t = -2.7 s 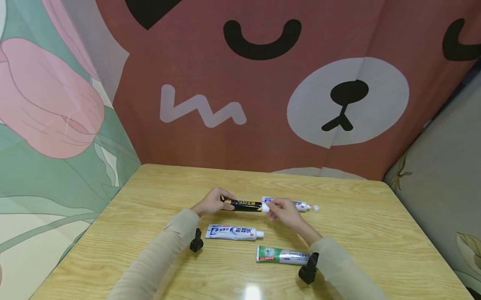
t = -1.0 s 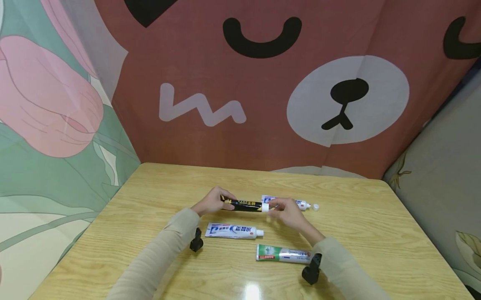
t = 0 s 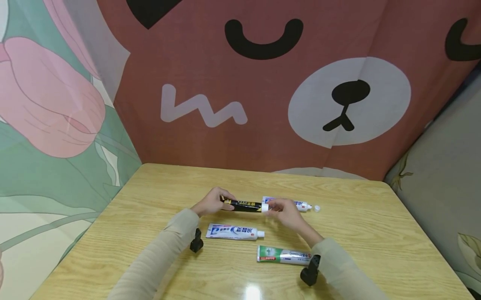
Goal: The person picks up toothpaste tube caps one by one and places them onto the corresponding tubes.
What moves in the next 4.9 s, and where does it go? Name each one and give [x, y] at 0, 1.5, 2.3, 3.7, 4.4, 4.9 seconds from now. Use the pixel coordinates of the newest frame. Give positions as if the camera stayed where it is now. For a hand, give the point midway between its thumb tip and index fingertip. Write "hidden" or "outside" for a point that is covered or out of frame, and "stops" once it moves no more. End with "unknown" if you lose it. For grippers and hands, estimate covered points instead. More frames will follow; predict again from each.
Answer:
left hand: [237, 205] [239, 204] [238, 204] [245, 202] [277, 195] [285, 193]
right hand: [267, 210] [268, 206] [268, 208] [278, 210] [303, 202] [316, 199]

